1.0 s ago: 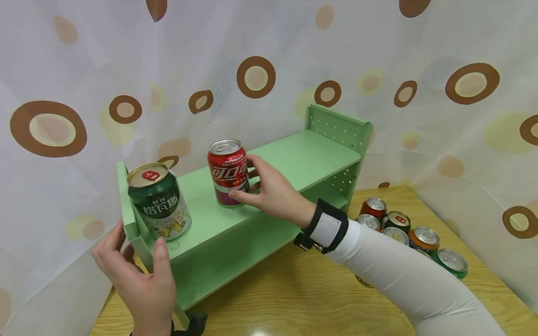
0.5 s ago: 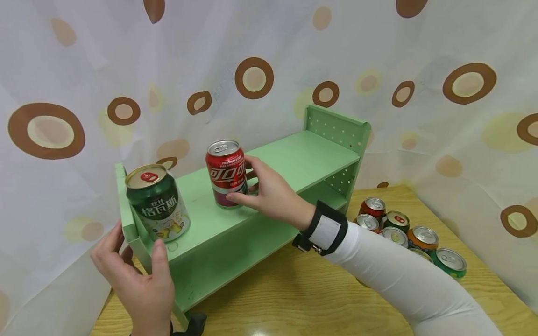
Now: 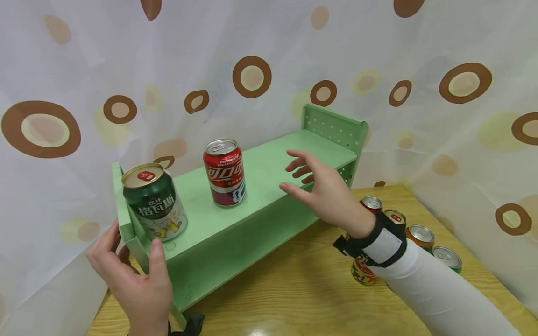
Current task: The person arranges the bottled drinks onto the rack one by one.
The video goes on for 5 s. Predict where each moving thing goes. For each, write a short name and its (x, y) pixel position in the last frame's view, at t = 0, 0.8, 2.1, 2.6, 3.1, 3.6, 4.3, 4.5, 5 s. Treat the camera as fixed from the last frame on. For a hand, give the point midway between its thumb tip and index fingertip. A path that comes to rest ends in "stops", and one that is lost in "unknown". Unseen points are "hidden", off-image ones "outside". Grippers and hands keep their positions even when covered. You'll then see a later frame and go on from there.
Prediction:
right hand: (289, 170) (348, 190) (368, 238) (366, 246) (366, 247) (364, 248) (363, 250) stops

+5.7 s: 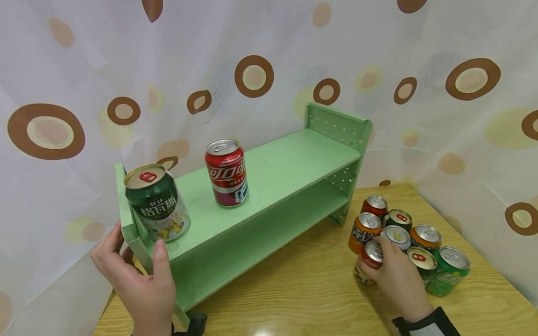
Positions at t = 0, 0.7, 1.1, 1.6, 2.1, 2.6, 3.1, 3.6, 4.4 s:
red Coca-Cola can with yellow and black pattern: (368, 263) (368, 246) (372, 224) (374, 205) (370, 184) (359, 169) (349, 160) (337, 156) hidden
right hand: (369, 249) (366, 229) (370, 206) (369, 187) (365, 168) (353, 154) (343, 145) (334, 140) unknown

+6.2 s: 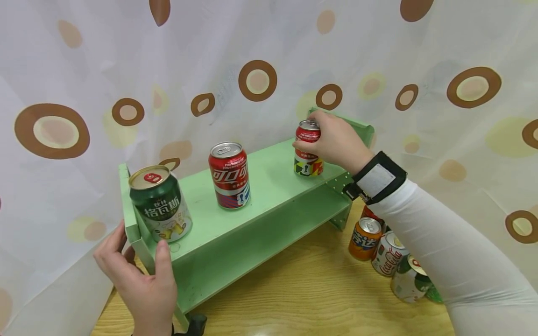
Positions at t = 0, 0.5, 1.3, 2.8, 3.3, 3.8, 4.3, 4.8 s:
red Coca-Cola can with yellow and black pattern: (308, 149) (309, 149) (310, 149) (307, 148) (307, 148) (307, 148) (300, 152) (291, 155)
right hand: (307, 134) (312, 132) (317, 137) (314, 136) (317, 140) (316, 142) (309, 145) (300, 149)

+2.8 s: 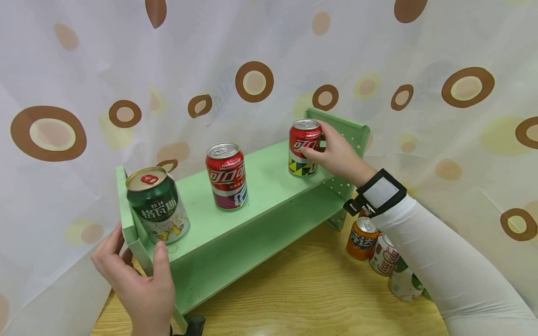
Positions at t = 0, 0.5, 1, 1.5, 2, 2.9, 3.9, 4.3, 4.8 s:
red Coca-Cola can with yellow and black pattern: (304, 148) (304, 148) (304, 148) (297, 152) (287, 155) (278, 159) stops
right hand: (311, 137) (314, 141) (313, 142) (306, 145) (297, 149) (286, 154) (282, 155) (282, 155) (304, 152)

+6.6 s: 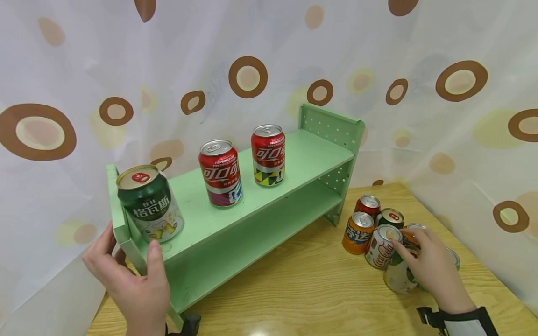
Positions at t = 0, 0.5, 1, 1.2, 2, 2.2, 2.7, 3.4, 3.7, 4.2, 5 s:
green and white kvass can: (401, 272) (401, 272) (399, 271) (399, 271) (398, 271) (397, 271) (397, 271) (400, 267) (405, 258) (403, 224) (382, 183)
right hand: (396, 234) (399, 247) (399, 254) (399, 256) (396, 257) (396, 257) (395, 257) (394, 249) (396, 237) (395, 204) (376, 165)

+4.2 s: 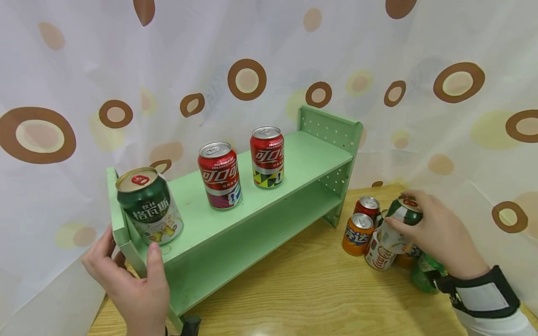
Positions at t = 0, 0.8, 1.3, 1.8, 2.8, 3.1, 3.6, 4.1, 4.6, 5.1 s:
green and white kvass can: (399, 224) (381, 184) (366, 165) (350, 153) (323, 145) (318, 144) stops
right hand: (394, 205) (375, 166) (359, 150) (345, 139) (318, 131) (315, 130) (310, 131) (309, 130) (312, 125) (323, 139)

